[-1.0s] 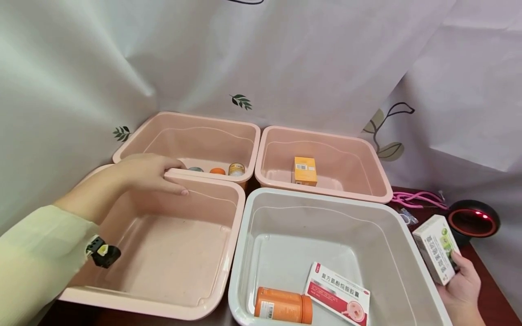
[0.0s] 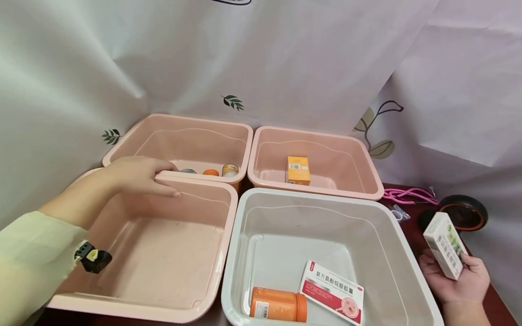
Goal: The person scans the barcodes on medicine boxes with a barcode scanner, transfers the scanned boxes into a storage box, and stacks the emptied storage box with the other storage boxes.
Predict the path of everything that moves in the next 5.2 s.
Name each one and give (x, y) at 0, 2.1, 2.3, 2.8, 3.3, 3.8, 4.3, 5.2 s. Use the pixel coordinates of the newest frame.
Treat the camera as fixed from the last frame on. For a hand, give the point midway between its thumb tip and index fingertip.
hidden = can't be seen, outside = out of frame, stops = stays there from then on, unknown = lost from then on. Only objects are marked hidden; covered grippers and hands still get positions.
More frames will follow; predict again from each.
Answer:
white and green medicine box: (446, 245) hidden (448, 196) (420, 164) (378, 141) (320, 186) stops

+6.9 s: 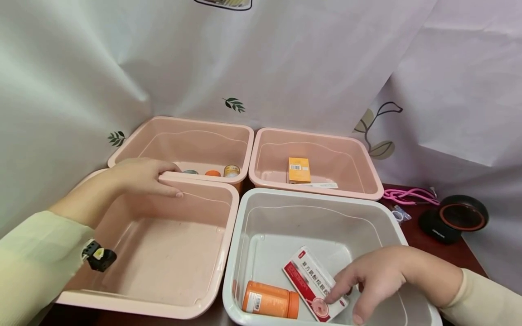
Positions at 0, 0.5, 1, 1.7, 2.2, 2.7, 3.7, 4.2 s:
red and white medicine box: (316, 283) (307, 263) (339, 236) (413, 240) (452, 242) (424, 216) hidden hidden
right hand: (338, 315) (325, 263) (370, 226) unknown

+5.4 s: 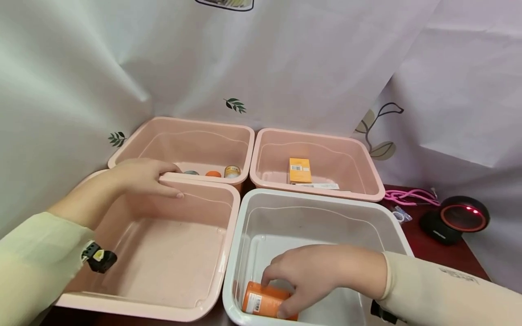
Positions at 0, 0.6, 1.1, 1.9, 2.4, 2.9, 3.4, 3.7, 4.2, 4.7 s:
orange medicine bottle: (271, 302) (272, 299) (273, 292) (388, 223) (450, 242) (449, 231) (458, 233) (460, 236) (460, 234) (461, 226)
right hand: (268, 307) (274, 304) (281, 300) (402, 222) (465, 237) (451, 231) (450, 233) (447, 236) (449, 235) (457, 227)

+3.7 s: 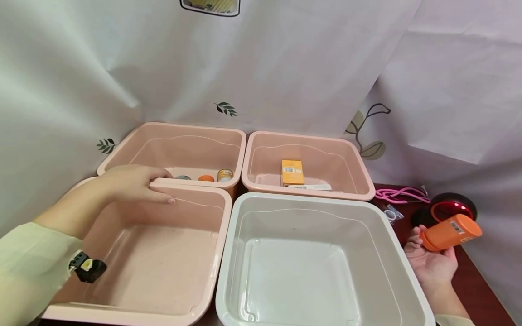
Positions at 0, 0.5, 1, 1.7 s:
orange medicine bottle: (450, 233) (451, 231) (451, 223) (374, 164)
right hand: (437, 232) (439, 232) (446, 224) (397, 148)

